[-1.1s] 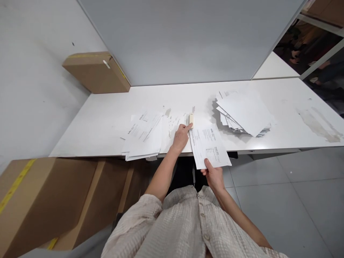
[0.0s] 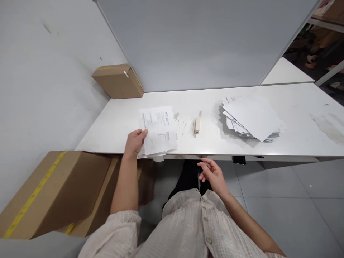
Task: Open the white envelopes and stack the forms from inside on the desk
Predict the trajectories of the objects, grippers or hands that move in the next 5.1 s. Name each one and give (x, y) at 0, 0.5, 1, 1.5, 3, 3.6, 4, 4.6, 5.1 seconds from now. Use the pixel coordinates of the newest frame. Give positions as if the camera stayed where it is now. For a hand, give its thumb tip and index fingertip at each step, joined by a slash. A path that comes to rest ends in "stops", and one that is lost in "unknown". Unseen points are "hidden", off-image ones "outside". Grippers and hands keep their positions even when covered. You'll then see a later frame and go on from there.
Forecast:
white printed forms with text blocks: (159, 130) (156, 133) (154, 136) stops
white sheets with emblem cover page: (231, 111) (249, 115) (246, 115) (243, 116) (201, 144) (201, 145) (199, 145) (198, 133) (198, 133)
left hand: (148, 131)/(147, 134) (169, 134)/(166, 126) (194, 143)/(198, 139) (194, 143)/(198, 139) (191, 143)/(194, 139) (188, 141)/(193, 141) (190, 143)/(194, 142) (185, 134)/(186, 128) (185, 135)/(188, 131)
right hand: (203, 164)/(201, 160) (243, 123)/(247, 118) (248, 120)/(245, 122) (248, 121)/(244, 123) (249, 117)/(246, 120) (217, 135)/(218, 141) (212, 138)/(214, 142) (213, 131)/(214, 130) (210, 133)/(210, 130)

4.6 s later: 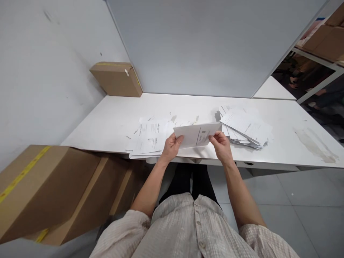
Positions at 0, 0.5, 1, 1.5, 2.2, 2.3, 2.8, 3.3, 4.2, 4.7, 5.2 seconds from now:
white sheets with emblem cover page: (197, 135) (197, 136) (209, 135) (202, 144) (204, 167) (203, 166) (205, 158) (205, 154) (206, 155) (178, 146) (150, 136)
left hand: (184, 136)/(185, 131) (183, 137)/(187, 134) (193, 148)/(195, 143) (186, 143)/(188, 141) (192, 152)/(187, 157) (192, 150)/(187, 154) (184, 133)/(186, 129) (186, 138)/(194, 131) (185, 138)/(194, 131) unknown
right hand: (210, 136)/(211, 135) (207, 137)/(207, 135) (215, 143)/(216, 139) (216, 149)/(215, 146) (217, 173)/(214, 173) (215, 172)/(213, 173) (214, 166)/(212, 167) (213, 163)/(211, 164) (215, 166)/(213, 166) unknown

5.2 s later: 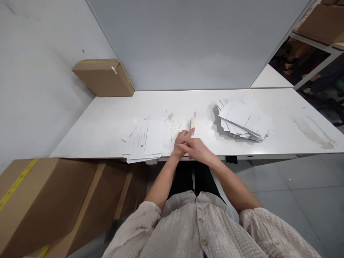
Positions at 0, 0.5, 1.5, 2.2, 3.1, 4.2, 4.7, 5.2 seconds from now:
white forms with printed table: hidden (239, 117) (203, 141) (202, 142) (204, 141) (200, 141) (202, 132) (212, 124)
left hand: (189, 138)/(194, 129) (185, 137)/(192, 127) (193, 141)/(196, 139) (193, 141)/(196, 140) (191, 140)/(196, 140) (190, 138)/(196, 136) (192, 136)/(195, 131) (193, 139)/(194, 136)
right hand: (179, 144)/(179, 142) (243, 124)/(240, 128) (232, 128)/(233, 125) (242, 124)/(243, 128) (218, 136)/(219, 139) (212, 140)/(213, 138) (214, 134)/(213, 134) (219, 135)/(221, 135)

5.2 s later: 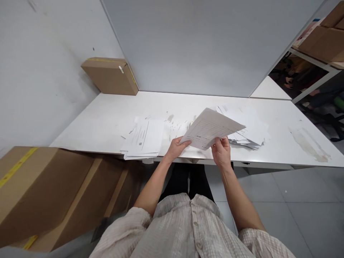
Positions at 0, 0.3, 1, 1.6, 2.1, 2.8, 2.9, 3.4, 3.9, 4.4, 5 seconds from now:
white forms with printed table: (210, 128) (206, 140) (206, 146) (206, 161) (205, 156) (207, 156) (206, 156) (208, 158) (206, 159) (205, 159) (205, 155)
left hand: (190, 141)/(192, 139) (187, 137)/(190, 137) (186, 143)/(187, 143) (191, 141)/(191, 138) (183, 133)/(186, 130) (185, 136)/(188, 135) (185, 136)/(188, 138) (190, 138)/(186, 142) (189, 142)/(187, 142) (189, 140)/(187, 138) (187, 137)/(188, 129)
right hand: (216, 139)/(218, 140) (224, 149)/(231, 132) (219, 151)/(218, 149) (207, 174)/(206, 179) (206, 168)/(205, 168) (206, 168)/(206, 169) (206, 168)/(205, 171) (209, 173)/(207, 180) (207, 172)/(205, 172) (206, 170)/(203, 172) (205, 165)/(204, 164)

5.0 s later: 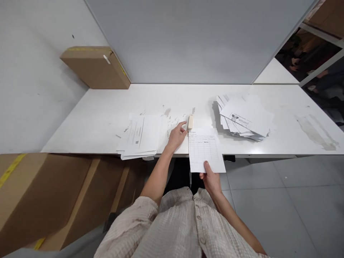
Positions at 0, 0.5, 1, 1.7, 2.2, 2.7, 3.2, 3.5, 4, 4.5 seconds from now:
white forms with printed table: (205, 150) (204, 151) (204, 151) (190, 148) (140, 139) (137, 138) stops
blank white sheets: hidden hidden hidden hidden (247, 116) (242, 115) (240, 117) (241, 116) (203, 147) (198, 151)
left hand: (186, 132)/(187, 123) (184, 132)/(190, 125) (184, 134)/(190, 126) (175, 146)/(177, 144) (130, 136)/(125, 134) (178, 142)/(180, 135) (179, 143)/(182, 137) (178, 143)/(181, 136) (190, 145)/(191, 141) (178, 146)/(179, 145)
right hand: (206, 161)/(205, 159) (204, 161)/(204, 158) (204, 161)/(204, 157) (192, 165)/(188, 171) (216, 151)/(213, 149) (239, 122)/(238, 124) (241, 122)/(241, 124) (254, 116)/(251, 116) (224, 139)/(229, 142) (222, 145)/(222, 143)

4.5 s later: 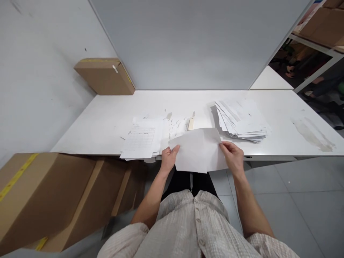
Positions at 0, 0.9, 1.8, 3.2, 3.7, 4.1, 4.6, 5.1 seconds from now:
blank white sheets: (198, 150) (196, 154) (196, 156) (194, 143) (195, 134) (196, 136) (203, 151) (202, 160)
left hand: (179, 146)/(180, 145) (181, 145)/(186, 146) (181, 143)/(187, 144) (181, 141)/(182, 143) (177, 136)/(174, 129) (177, 138)/(177, 139) (181, 141)/(180, 142) (188, 141)/(189, 134)
right hand: (221, 145)/(221, 143) (211, 148)/(211, 150) (211, 148)/(212, 150) (216, 136)/(215, 135) (215, 135)/(214, 133) (214, 138)/(214, 136) (220, 158)/(217, 154) (215, 161)/(217, 151)

